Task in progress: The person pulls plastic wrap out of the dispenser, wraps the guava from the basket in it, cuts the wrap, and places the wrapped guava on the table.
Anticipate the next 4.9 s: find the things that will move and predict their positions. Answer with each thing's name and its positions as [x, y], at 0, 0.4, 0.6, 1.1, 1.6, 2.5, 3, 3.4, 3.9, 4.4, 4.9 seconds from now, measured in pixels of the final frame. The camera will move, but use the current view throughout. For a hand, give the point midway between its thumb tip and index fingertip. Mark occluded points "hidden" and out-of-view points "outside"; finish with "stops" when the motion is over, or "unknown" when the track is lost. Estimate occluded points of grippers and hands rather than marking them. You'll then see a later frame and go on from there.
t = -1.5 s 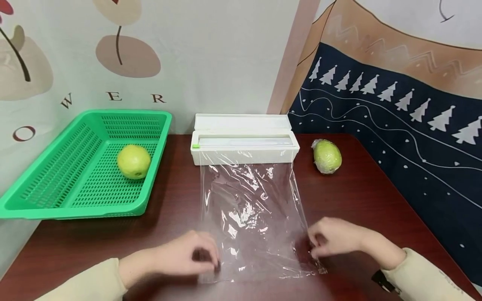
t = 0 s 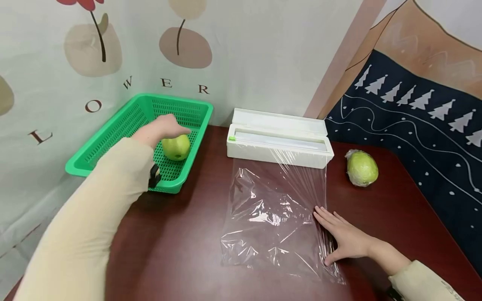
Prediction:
green guava: [176, 145] [176, 144] [176, 144] [171, 140] [179, 106] [227, 105] [262, 127] [282, 163] [286, 192] [279, 199] [281, 200]

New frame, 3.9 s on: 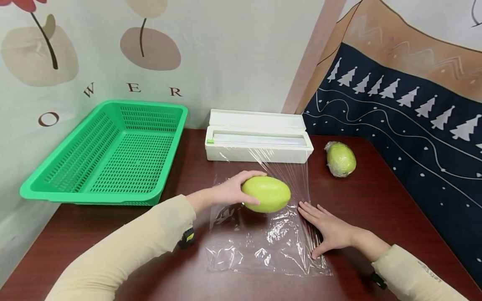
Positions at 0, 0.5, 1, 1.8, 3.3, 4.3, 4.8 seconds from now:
clear plastic wrap sheet: [263, 219] [263, 219] [263, 219] [263, 219] [264, 194] [265, 186] [263, 186]
green guava: [266, 194] [260, 203] [261, 203] [261, 196] stops
left hand: [256, 188] [251, 200] [248, 201] [211, 273] [210, 203] [217, 171] [219, 169]

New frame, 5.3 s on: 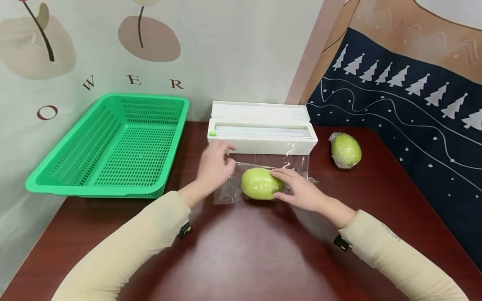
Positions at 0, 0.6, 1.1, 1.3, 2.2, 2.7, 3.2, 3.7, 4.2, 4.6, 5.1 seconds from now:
clear plastic wrap sheet: [264, 178] [264, 173] [262, 164] [263, 162] [262, 155] [262, 155] [262, 154] [259, 156] stops
green guava: [262, 183] [263, 176] [260, 167] [261, 164] [261, 157] [261, 155] [260, 155] [260, 156] [255, 158] stops
left hand: [229, 159] [250, 175] [246, 163] [245, 160] [246, 152] [243, 158] [241, 158] [214, 134] [206, 132] stops
right hand: [265, 184] [264, 178] [264, 168] [265, 165] [266, 161] [269, 164] [266, 158] [267, 156] [258, 143] [228, 129] [212, 133]

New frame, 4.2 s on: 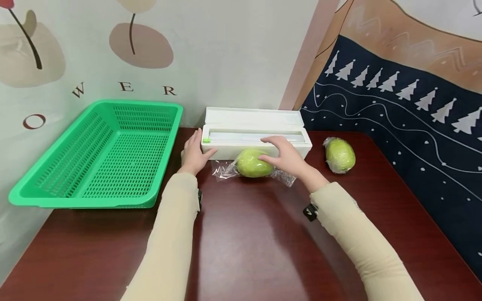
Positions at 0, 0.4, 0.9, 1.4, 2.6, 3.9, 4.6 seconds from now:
right hand: [252, 149] [222, 135] [206, 139] [202, 142] [203, 142] [205, 142] [207, 142]

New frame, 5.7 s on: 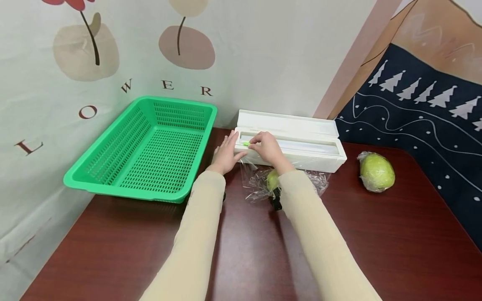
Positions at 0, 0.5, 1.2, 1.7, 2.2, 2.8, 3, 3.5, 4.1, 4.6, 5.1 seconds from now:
small green slide cutter: [246, 144] [259, 146] [282, 148] [303, 150] [319, 151] [321, 152] [322, 152] [323, 152] [341, 155] [345, 156] [345, 156]
right hand: [243, 145] [254, 146] [279, 148] [300, 149] [316, 151] [319, 153] [320, 153] [322, 153] [338, 155] [342, 155] [344, 156]

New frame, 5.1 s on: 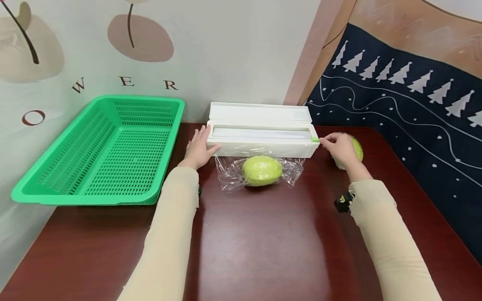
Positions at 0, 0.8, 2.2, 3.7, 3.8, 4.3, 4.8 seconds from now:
clear plastic wrap sheet: [261, 169] [261, 168] [261, 166] [263, 172] [263, 172] [262, 170] [270, 171]
left hand: [208, 134] [211, 141] [211, 137] [245, 154] [250, 162] [245, 168] [260, 170]
right hand: [314, 141] [303, 147] [306, 146] [282, 149] [270, 159] [270, 171] [298, 160]

